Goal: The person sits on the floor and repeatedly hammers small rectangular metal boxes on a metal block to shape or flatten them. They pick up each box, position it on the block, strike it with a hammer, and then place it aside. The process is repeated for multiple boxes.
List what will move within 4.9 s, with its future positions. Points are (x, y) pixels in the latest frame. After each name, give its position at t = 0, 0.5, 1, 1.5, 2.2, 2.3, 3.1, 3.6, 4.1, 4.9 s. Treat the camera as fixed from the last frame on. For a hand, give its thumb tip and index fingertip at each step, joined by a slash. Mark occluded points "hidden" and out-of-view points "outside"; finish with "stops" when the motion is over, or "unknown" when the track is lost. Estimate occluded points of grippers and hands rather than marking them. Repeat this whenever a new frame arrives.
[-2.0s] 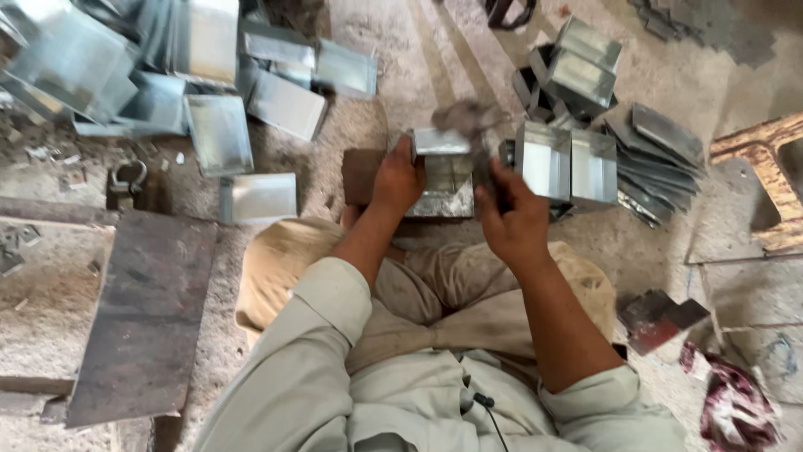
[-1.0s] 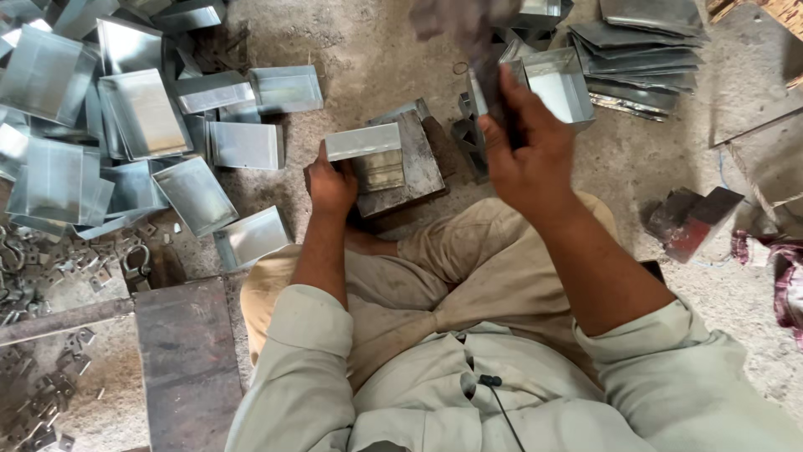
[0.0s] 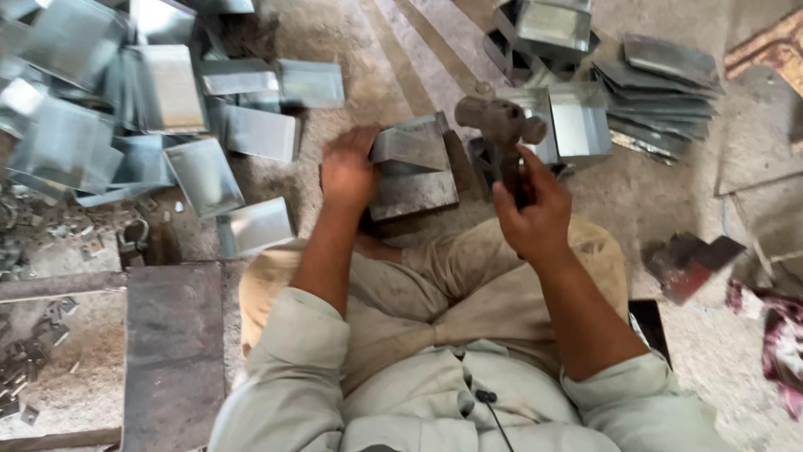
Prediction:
ball-peen hammer: (508, 153) (491, 147) (459, 155) (463, 172) (460, 175) (460, 171) (435, 156) (441, 149) (465, 167) (394, 128)
open rectangular sheet-metal box: (408, 148) (377, 165) (375, 162) (370, 158) (340, 174) (344, 179) (358, 168) (359, 172) (391, 150) (407, 143)
left hand: (369, 153)/(379, 129) (387, 152)/(396, 149) (383, 155)/(394, 150) (395, 155)/(370, 124) (329, 175)/(302, 156) (321, 174)/(308, 157) (370, 159)/(375, 153) (369, 158)/(374, 153) (356, 163)/(358, 138) (380, 155)/(369, 133)
right hand: (498, 175)/(519, 139) (482, 165)/(496, 140) (460, 177)/(461, 144) (459, 182)/(456, 160) (455, 186)/(451, 174) (458, 184)/(454, 172) (444, 168)/(447, 133) (443, 168)/(450, 137) (462, 181)/(472, 155) (401, 154)/(404, 116)

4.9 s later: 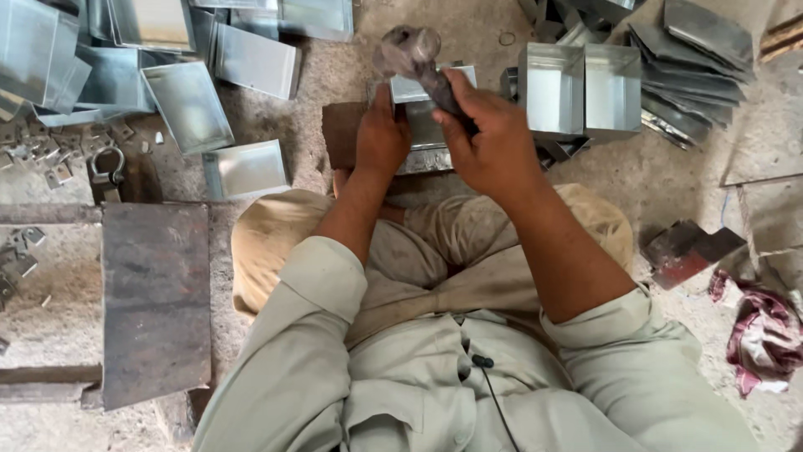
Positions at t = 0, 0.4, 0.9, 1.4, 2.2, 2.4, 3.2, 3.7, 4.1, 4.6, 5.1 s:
ball-peen hammer: (435, 85) (445, 113) (790, 99) (651, 80) (509, 141) (515, 122) (465, 145) (467, 145) (481, 162) stops
open rectangular sheet-metal box: (430, 107) (431, 114) (421, 121) (415, 124) (435, 121) (395, 124) (387, 124) (383, 127) (376, 136) outside hidden
left hand: (400, 117)/(391, 91) (400, 112)/(394, 101) (394, 111)/(397, 88) (390, 119)/(386, 91) (394, 113)/(405, 84) (397, 118)/(413, 100) (404, 118)/(376, 82) (421, 123)/(375, 89) (395, 179)/(369, 102) outside (362, 106)/(336, 74)
right hand: (438, 115)/(448, 72) (447, 136)/(454, 97) (752, 121)/(797, 74) (633, 102)/(691, 55) (515, 159)/(528, 126) (520, 146)/(538, 111) (476, 168)/(483, 139) (471, 166)/(479, 139) (475, 166)/(482, 138) (482, 158)/(498, 130) (516, 132)/(536, 121)

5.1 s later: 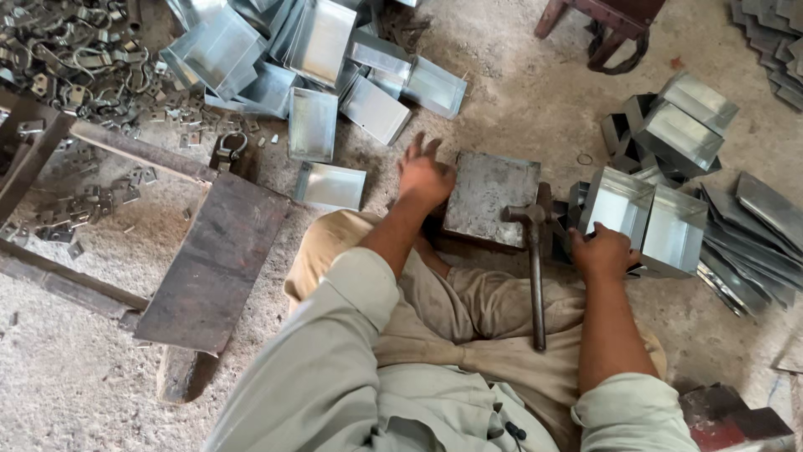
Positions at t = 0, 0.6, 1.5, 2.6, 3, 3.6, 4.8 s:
ball-peen hammer: (534, 251) (520, 236) (592, 196) (788, 190) (539, 163) (546, 182) (684, 179)
open rectangular sheet-metal box: (617, 211) (454, 165) (474, 187) (529, 189) (525, 191) (530, 191) (490, 185)
left hand: (450, 171)/(437, 141) (445, 171)/(432, 170) (467, 183)/(474, 177) (497, 188)/(493, 177) (499, 188)/(493, 176) (499, 185)/(494, 175) (469, 180)/(467, 165)
right hand: (575, 235)/(596, 231) (495, 227)/(520, 206) (574, 216)/(591, 193) (736, 213)/(770, 192) (535, 181)/(551, 144) (541, 203)/(554, 172) (658, 198)/(699, 177)

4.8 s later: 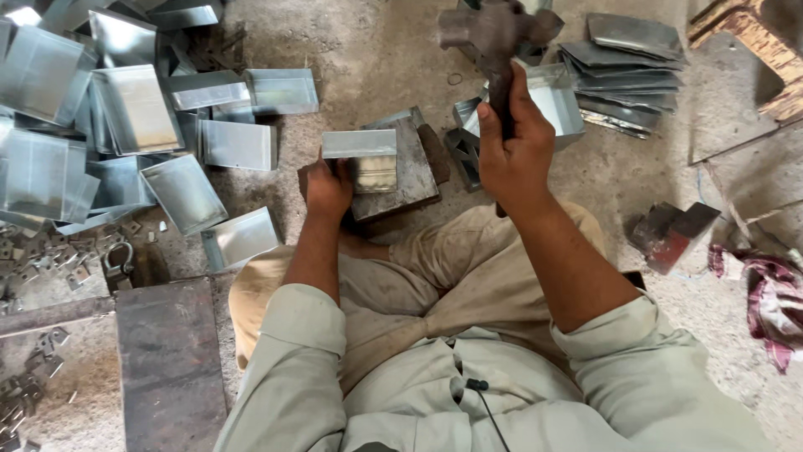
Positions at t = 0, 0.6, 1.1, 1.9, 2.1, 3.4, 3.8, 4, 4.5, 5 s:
ball-peen hammer: (499, 78) (431, 146) (460, 146) (425, 140) (422, 139) (426, 164) (446, 156) (486, 135) (461, 160) (434, 175)
open rectangular sheet-metal box: (363, 158) (359, 156) (341, 162) (337, 166) (338, 167) (344, 180) (346, 179) (346, 178) (343, 177) (335, 180)
left hand: (342, 163)/(333, 149) (341, 156)/(333, 143) (352, 159)/(360, 140) (352, 157)/(360, 144) (351, 158)/(359, 147) (370, 168)/(327, 152) (362, 169)/(331, 146) (359, 174)/(332, 148) (354, 174)/(328, 146) (350, 174)/(323, 148)
right hand: (486, 109)/(511, 69) (436, 168)/(439, 132) (458, 166)/(465, 137) (424, 162)/(428, 130) (425, 162)/(429, 130) (426, 180)/(428, 158) (441, 170)/(444, 145) (473, 156)/(469, 149) (449, 175)/(450, 156) (431, 188)/(431, 169)

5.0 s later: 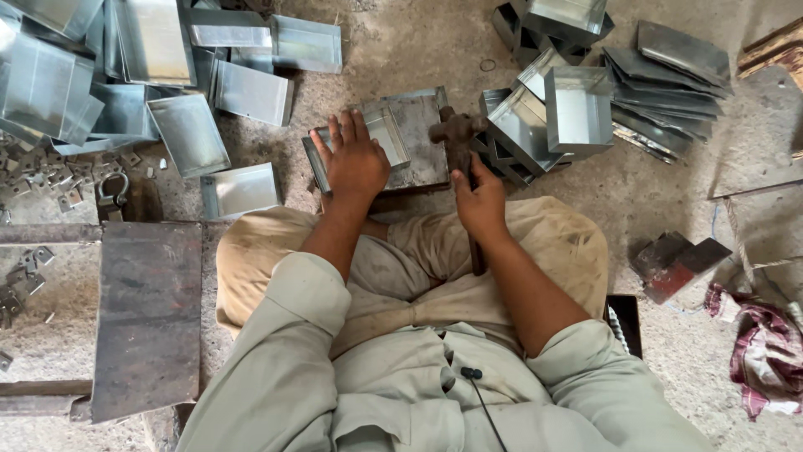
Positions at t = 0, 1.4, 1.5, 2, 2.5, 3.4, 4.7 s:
ball-peen hammer: (459, 161) (469, 136) (485, 127) (507, 128) (533, 66) (422, 109) (448, 111)
open rectangular sheet-metal box: (358, 148) (379, 146) (380, 146) (421, 134) (430, 133) (429, 123) (420, 124)
left hand: (374, 145)/(352, 113) (380, 143)/(388, 127) (382, 139)/(389, 126) (379, 145)/(380, 120) (400, 140)/(390, 116) (404, 131)/(391, 109) (392, 123)/(382, 113)
right hand: (453, 173)/(457, 154) (470, 153)/(477, 120) (480, 147)/(492, 108) (500, 148)/(514, 118) (486, 115)/(484, 104) (425, 133)/(428, 89) (447, 138)/(458, 99)

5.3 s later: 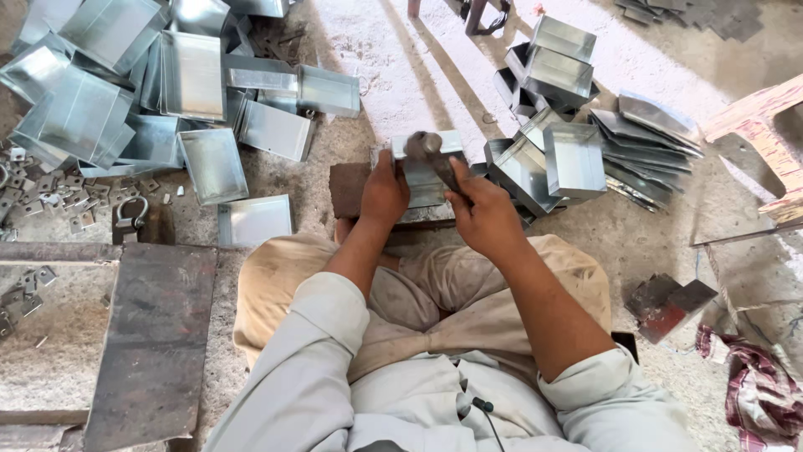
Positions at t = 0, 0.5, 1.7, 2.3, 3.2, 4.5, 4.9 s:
ball-peen hammer: (445, 173) (762, 168) (502, 147) (510, 185) (477, 205) (474, 210) (542, 160)
open rectangular sheet-metal box: (424, 169) (414, 179) (403, 179) (395, 202) (406, 184) (410, 174) (391, 181)
left hand: (400, 169)/(394, 158) (391, 174)/(385, 153) (385, 177)/(371, 152) (381, 187)/(368, 179) (393, 168)/(383, 157) (391, 162)/(382, 140) (394, 173)/(407, 163)
right hand: (453, 187)/(461, 155) (717, 191)/(745, 158) (506, 175)/(515, 139) (503, 205)/(520, 175) (470, 219)/(473, 212) (469, 220)/(474, 200) (523, 187)/(550, 160)

